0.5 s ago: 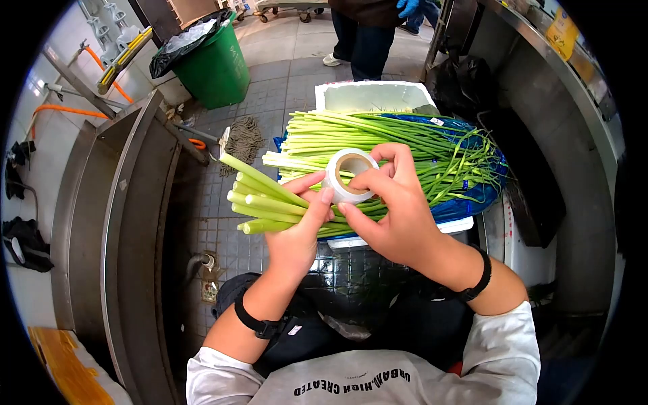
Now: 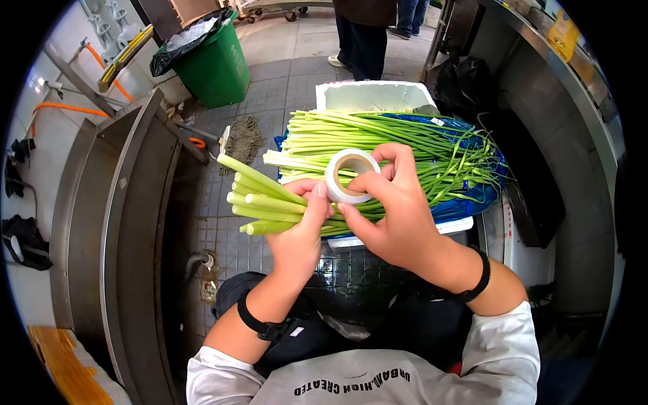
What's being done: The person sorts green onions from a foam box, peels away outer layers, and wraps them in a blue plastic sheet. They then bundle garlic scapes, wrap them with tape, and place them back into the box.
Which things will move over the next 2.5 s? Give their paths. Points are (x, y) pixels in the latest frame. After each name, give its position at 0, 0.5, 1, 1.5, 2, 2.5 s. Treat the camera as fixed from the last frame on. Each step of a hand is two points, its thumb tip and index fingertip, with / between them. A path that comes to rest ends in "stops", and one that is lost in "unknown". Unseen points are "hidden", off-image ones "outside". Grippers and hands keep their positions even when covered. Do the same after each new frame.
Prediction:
left hand: (319, 185)/(319, 181) (324, 187)/(318, 179) (320, 185)/(317, 183) (324, 186)/(323, 179) (329, 193)/(326, 180) (316, 185)/(317, 178)

